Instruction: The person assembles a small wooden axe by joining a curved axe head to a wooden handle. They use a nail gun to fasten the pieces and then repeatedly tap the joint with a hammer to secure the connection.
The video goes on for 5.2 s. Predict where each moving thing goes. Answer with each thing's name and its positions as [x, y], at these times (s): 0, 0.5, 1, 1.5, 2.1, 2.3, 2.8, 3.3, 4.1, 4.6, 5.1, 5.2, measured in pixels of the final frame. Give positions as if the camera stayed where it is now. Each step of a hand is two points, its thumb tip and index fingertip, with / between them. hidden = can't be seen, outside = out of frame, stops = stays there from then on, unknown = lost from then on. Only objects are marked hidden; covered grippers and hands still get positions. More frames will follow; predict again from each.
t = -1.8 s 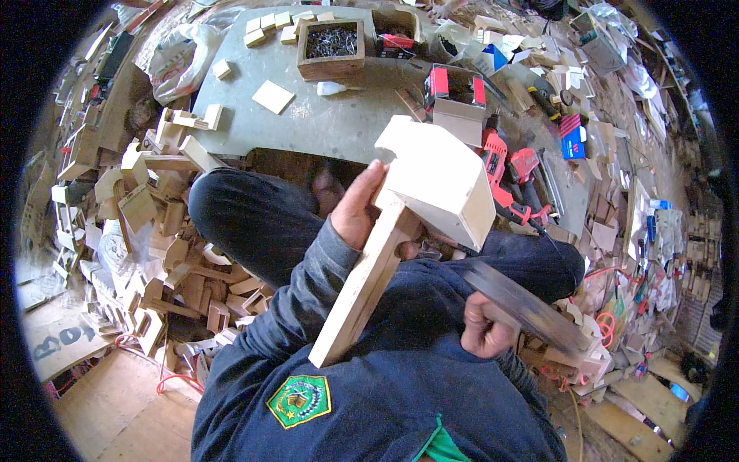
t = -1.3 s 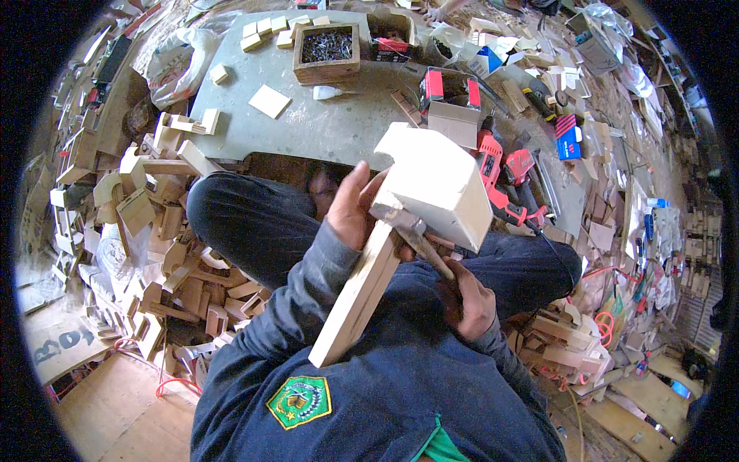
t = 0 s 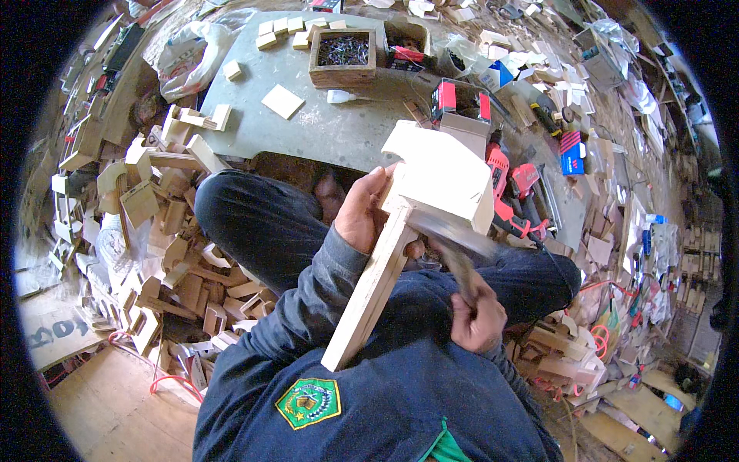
wooden axe assembly (curved head with handle): [411, 215] [412, 214] [408, 213] [352, 127] [361, 110] [363, 111] [353, 115] [332, 118] [270, 141] [320, 148] [307, 123] [307, 115]
hammer with wooden handle: [460, 266] [462, 279] [463, 260] [456, 201] [425, 198] [415, 197] [438, 197] [483, 191] hidden hidden [389, 201] [394, 190]
left hand: [372, 169]/[409, 168] [381, 172]/[419, 176] [374, 167]/[409, 175] [289, 129]/[323, 106] [298, 116]/[305, 99] [299, 116]/[300, 94] [299, 119]/[301, 98] [279, 117]/[285, 103] [260, 148]/[245, 138] [307, 156]/[302, 139] [304, 136]/[283, 123] [313, 131]/[277, 108]
right hand: [452, 299]/[471, 275] [450, 304]/[466, 273] [454, 300]/[468, 270] [458, 293]/[470, 232] [437, 277]/[449, 221] [438, 273]/[450, 215] [441, 268]/[451, 213] [469, 258]/[480, 213] [431, 213]/[435, 204] [426, 214]/[428, 207] [389, 210]/[388, 194] [392, 209]/[387, 179]

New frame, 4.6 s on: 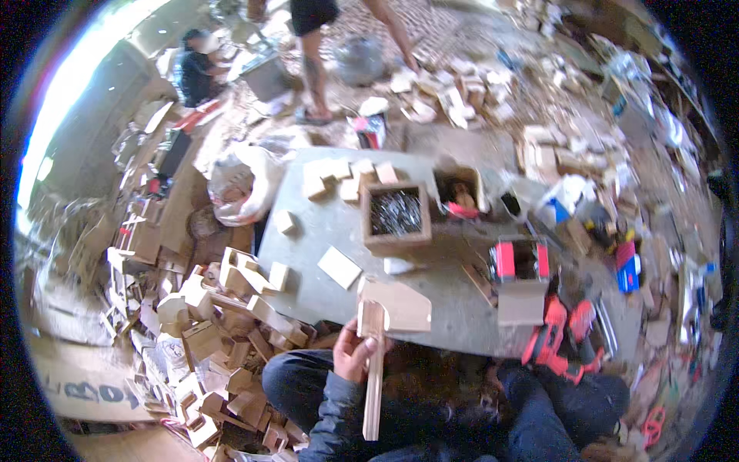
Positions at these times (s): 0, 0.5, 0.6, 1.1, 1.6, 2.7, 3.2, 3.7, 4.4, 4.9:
wooden axe assembly (curved head with handle): [381, 329] [367, 310] [366, 318] [403, 328] [424, 338] [427, 334] [429, 345] [437, 336] [405, 320] [380, 290]
hammer with wooden handle: hidden [450, 362] [453, 366] [500, 431] [504, 448] [499, 460] [493, 461] [482, 460] [454, 439] [446, 391]
left hand: [369, 341]/[362, 316] [364, 328]/[343, 305] [374, 337]/[335, 304] [427, 359]/[375, 336] [433, 364]/[396, 351] [426, 365]/[405, 352] [412, 376]/[411, 355] [419, 364]/[419, 342] [417, 348]/[373, 324] [375, 315]/[337, 286]
right hand: [487, 344]/[489, 336] [449, 368]/[449, 354] [452, 378]/[447, 353] [498, 429]/[492, 384] [495, 438]/[491, 390] [500, 440]/[471, 409] [490, 441]/[463, 410] [482, 442]/[461, 406] [436, 409]/[438, 374] [445, 396]/[450, 357]

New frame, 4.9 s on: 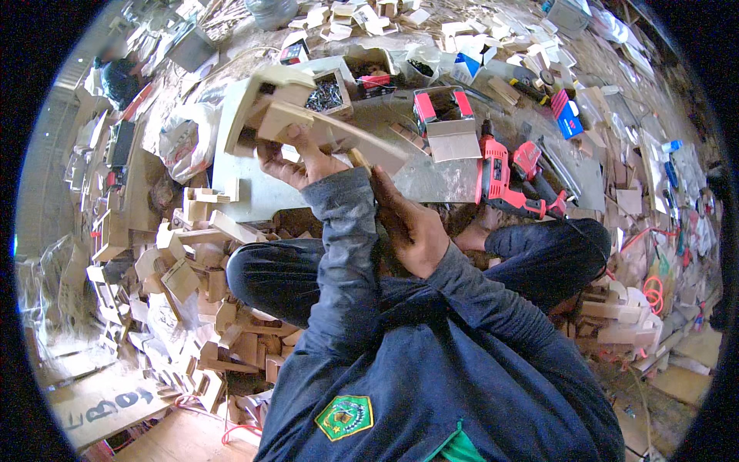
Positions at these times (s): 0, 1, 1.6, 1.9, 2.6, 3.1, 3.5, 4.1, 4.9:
wooden axe assembly (curved head with handle): [294, 121] [256, 179] [311, 152] [373, 140] [658, 255] [609, 221] hidden hidden hidden
hammer with wooden handle: [381, 202] [400, 134] [404, 155] stops
left hand: [290, 134]/[263, 136] [261, 187]/[231, 183] [319, 178]/[284, 155] [374, 200]/[338, 155] [293, 178]/[283, 160] [286, 159]/[277, 142] [295, 165]/[284, 151] [241, 211]/[232, 200] [240, 259]/[236, 259]
right hand: [390, 221]/[379, 175] [410, 151]/[396, 124] [369, 192]/[353, 161] [417, 183]/[398, 159] [642, 257]/[650, 256] [593, 214]/[595, 220] [562, 213]/[563, 210] [615, 222]/[615, 214] [522, 216]/[513, 164]

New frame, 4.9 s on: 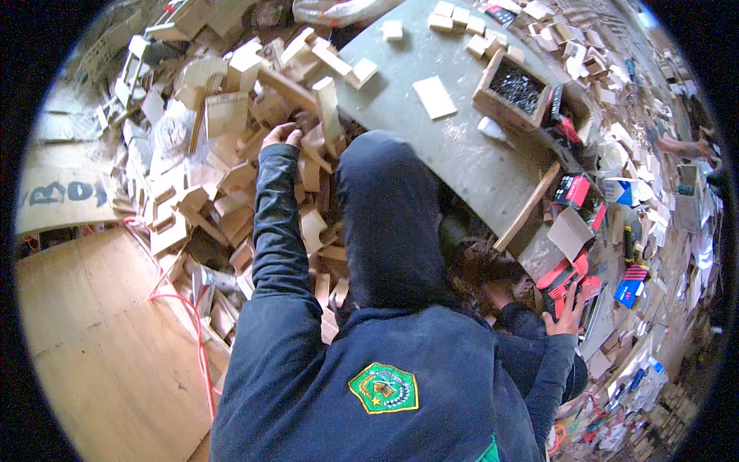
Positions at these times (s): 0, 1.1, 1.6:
left hand: [302, 137]/[296, 133] [303, 257]/[291, 248] [233, 235]/[227, 231]
right hand: [546, 317]/[578, 283] [561, 323]/[579, 292] [519, 272]/[534, 250]

